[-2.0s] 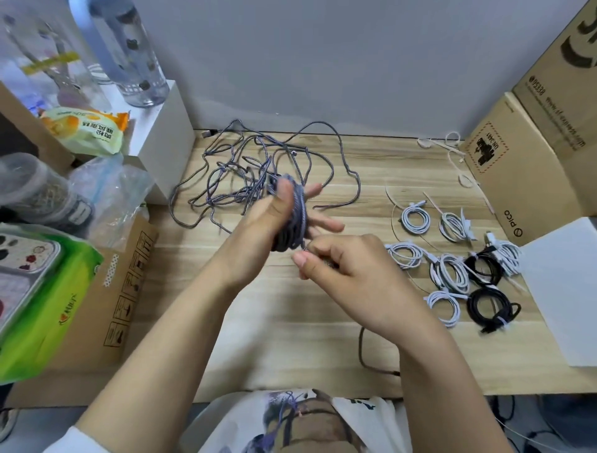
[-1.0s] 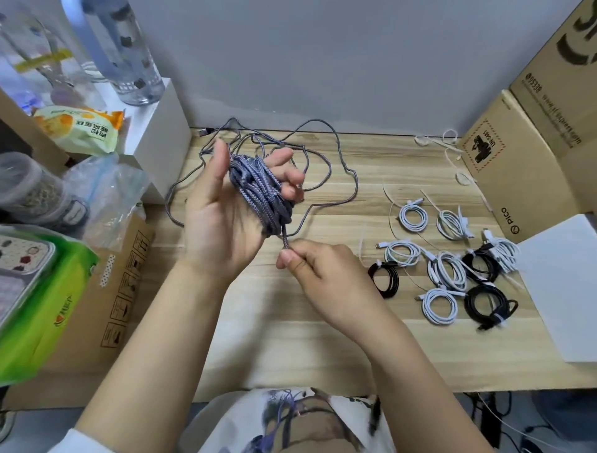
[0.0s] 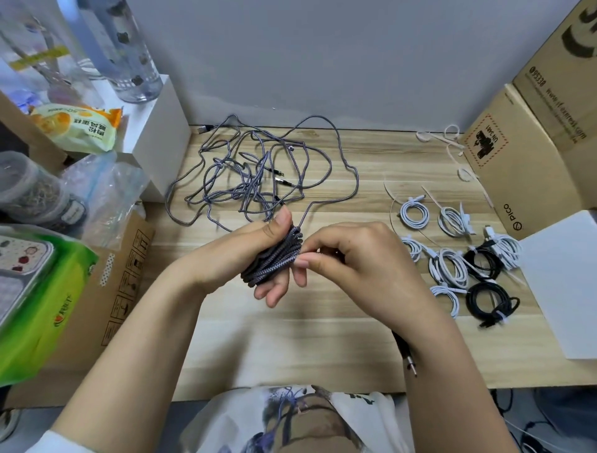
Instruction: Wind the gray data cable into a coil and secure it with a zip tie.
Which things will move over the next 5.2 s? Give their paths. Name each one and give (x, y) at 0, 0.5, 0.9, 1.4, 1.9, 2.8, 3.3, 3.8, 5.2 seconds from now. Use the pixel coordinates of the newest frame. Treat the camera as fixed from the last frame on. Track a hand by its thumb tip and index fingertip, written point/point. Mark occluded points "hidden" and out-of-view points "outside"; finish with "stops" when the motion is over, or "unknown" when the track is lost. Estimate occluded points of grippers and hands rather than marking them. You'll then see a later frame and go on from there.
gray braided data cable: (273, 257) (256, 214) (280, 221) (313, 259) (361, 246) (413, 168) (410, 139) (400, 151) (414, 205)
translucent white zip tie: (483, 191) (483, 191) (483, 191) (483, 191) (483, 191) (483, 191) (483, 191) (480, 190) (524, 241)
left hand: (295, 208)/(302, 282) (250, 159)/(290, 189) (285, 176)/(313, 190) (322, 197)/(359, 267) (372, 175)/(383, 263) (423, 173)/(412, 182) (419, 137)/(420, 145) (401, 156)/(407, 159) (445, 218)/(420, 230)
right hand: (291, 257)/(297, 261) (311, 226)/(311, 243) (297, 250)/(310, 255) (303, 278)/(297, 180) (328, 249)/(339, 236) (409, 142)/(400, 152) (407, 115)/(395, 130) (455, 182)/(446, 177) (463, 215)/(453, 211)

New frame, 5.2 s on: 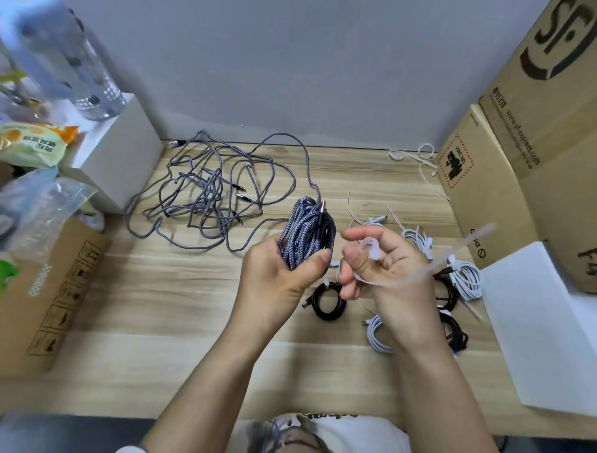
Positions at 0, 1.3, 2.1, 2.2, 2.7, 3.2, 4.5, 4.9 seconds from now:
gray braided data cable: (306, 234) (322, 232) (325, 223) (325, 225) (320, 235) (323, 225) (320, 230) (321, 230)
translucent white zip tie: (406, 278) (325, 294) (347, 276) (324, 223) (328, 214) (296, 237) (309, 232) (309, 233)
left hand: (334, 249)/(314, 260) (336, 262)/(334, 248) (334, 239)/(317, 240) (330, 243)/(313, 239) (325, 247)/(314, 249) (310, 252)/(312, 250) (327, 248)/(318, 251) (324, 250)/(317, 250)
right hand: (344, 247)/(342, 242) (331, 257)/(324, 245) (324, 253)/(323, 251) (322, 255)/(316, 253) (348, 220)/(384, 181) (303, 243)/(307, 262) (319, 248)/(322, 272) (321, 250)/(323, 268)

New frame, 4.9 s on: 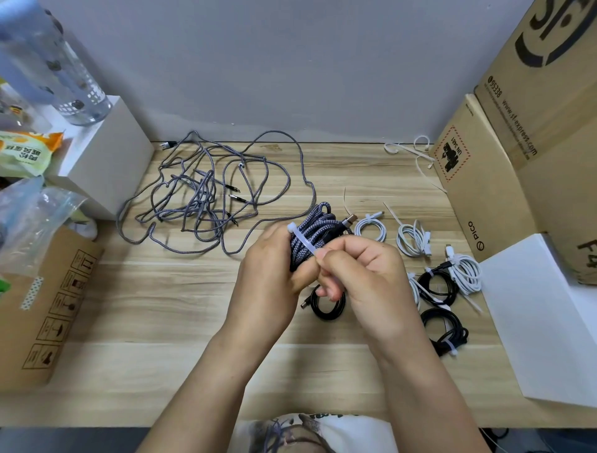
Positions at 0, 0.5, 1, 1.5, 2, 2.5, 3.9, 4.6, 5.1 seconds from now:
gray braided data cable: (315, 234) (318, 234) (330, 264) (331, 296) (299, 286) (164, 273) (256, 286) (248, 291) (241, 289)
translucent white zip tie: (302, 238) (305, 238) (340, 301) (334, 292) (283, 284) (150, 272) (231, 290) (244, 306) (249, 314)
left hand: (319, 253)/(312, 255) (324, 259)/(313, 249) (336, 276)/(325, 243) (329, 295)/(317, 266) (302, 281)/(296, 298) (165, 279)/(165, 292) (268, 283)/(264, 304) (261, 309)/(241, 316) (260, 321)/(227, 322)
right hand: (315, 255)/(318, 274) (308, 250)/(316, 275) (317, 252)/(330, 231) (317, 249)/(314, 250) (338, 241)/(336, 254) (208, 214)/(201, 221) (248, 276)/(244, 293) (257, 301)/(259, 320) (254, 314)/(267, 328)

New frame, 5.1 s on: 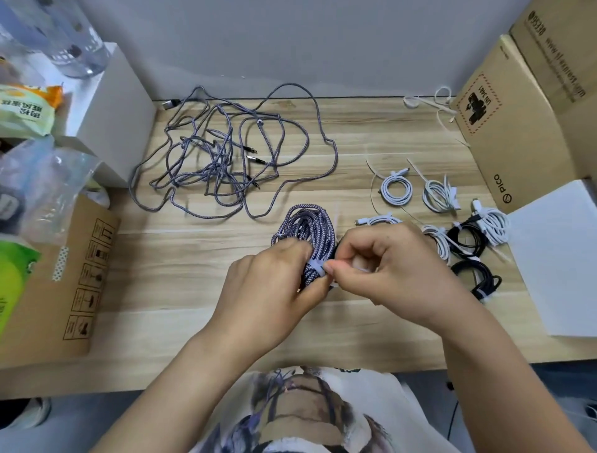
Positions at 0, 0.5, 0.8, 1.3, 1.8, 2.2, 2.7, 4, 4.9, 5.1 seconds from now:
gray braided data cable: (307, 243) (312, 254) (305, 247) (302, 274) (312, 287) (305, 281) (331, 164) (345, 194) stops
translucent white zip tie: (318, 267) (313, 264) (305, 256) (298, 259) (292, 262) (287, 264) (327, 145) (328, 196) stops
gray braided cable with orange USB plug: (245, 154) (245, 154) (245, 154) (245, 154) (245, 154) (245, 154) (245, 154) (245, 154) (255, 124) (254, 88)
left hand: (330, 274)/(297, 276) (337, 278)/(300, 280) (317, 268)/(296, 273) (318, 304)/(308, 307) (314, 298)/(331, 286) (309, 298)/(302, 291) (332, 156)/(304, 125) (213, 184)/(203, 166) (248, 199)/(239, 177) (246, 181)/(222, 161)
right hand: (322, 268)/(341, 280) (316, 263)/(334, 276) (301, 260)/(317, 242) (306, 277)/(299, 276) (271, 261)/(267, 266) (296, 282)/(288, 241) (330, 158)/(338, 133) (279, 173)/(273, 167) (288, 88)/(288, 87) (325, 16)/(321, 14)

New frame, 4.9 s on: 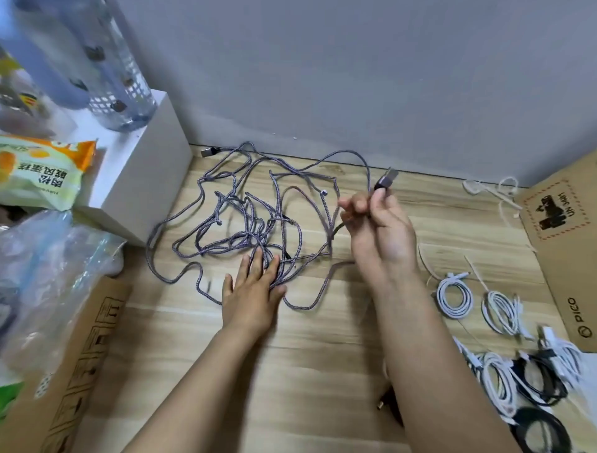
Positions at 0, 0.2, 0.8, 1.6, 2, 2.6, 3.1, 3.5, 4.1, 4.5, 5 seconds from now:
gray braided cable with orange USB plug: (322, 229) (353, 233) (370, 321) (456, 378) outside (569, 368) (456, 421) (556, 444) outside outside (465, 396)
left hand: (284, 282)/(275, 250) (289, 273)/(262, 240) (293, 227)/(308, 230) (242, 293)/(244, 306) (398, 377)/(430, 335) (257, 397)/(240, 318) (398, 383)/(387, 367) (272, 294)/(267, 323) (409, 387)/(437, 390) (322, 332)/(308, 327) (416, 371)/(434, 346)
right hand: (366, 187)/(369, 190) (473, 160)/(470, 158) (575, 309)/(546, 303) outside (412, 373)/(443, 387) (593, 394)/outside (362, 402)/(394, 424) outside (370, 433)/(376, 446) outside (430, 358)/(407, 369)

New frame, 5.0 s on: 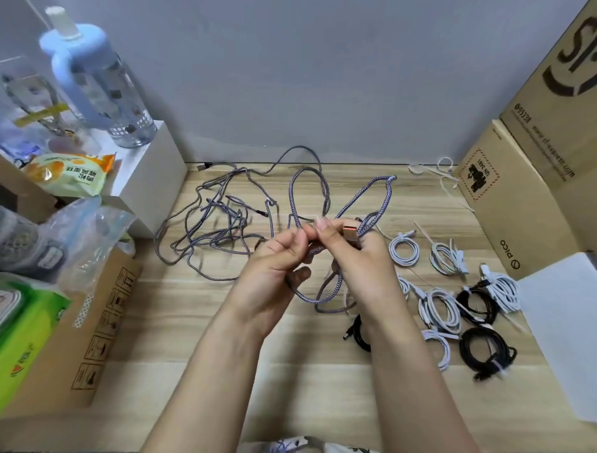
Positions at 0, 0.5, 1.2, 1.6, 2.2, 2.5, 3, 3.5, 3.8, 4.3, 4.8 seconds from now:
gray braided cable with orange USB plug: (336, 238) (344, 246) (329, 251) (337, 236) (318, 221) (298, 228) (364, 199) (316, 196) (314, 195) (336, 195) (341, 212)
gray braided cable with black plug: (207, 219) (207, 219) (207, 219) (207, 219) (207, 219) (216, 212) (209, 202) (218, 222) (216, 229) (207, 230) (207, 228)
left hand: (312, 235)/(332, 230) (279, 221)/(274, 226) (335, 244)/(349, 252) (294, 194)/(313, 198) (282, 185)/(297, 176) (300, 201)/(310, 189) (245, 193)/(246, 194) (291, 171)/(296, 173) (288, 172)/(295, 176) (278, 175)/(285, 179) (288, 178)/(292, 177)
right hand: (313, 219)/(303, 231) (348, 222)/(361, 221) (307, 214)/(306, 233) (318, 252)/(343, 275) (315, 211)/(307, 213) (279, 233)/(290, 222) (347, 194)/(370, 210) (283, 192)/(286, 182) (281, 189)/(284, 200) (307, 190)/(312, 199) (307, 198)/(324, 220)

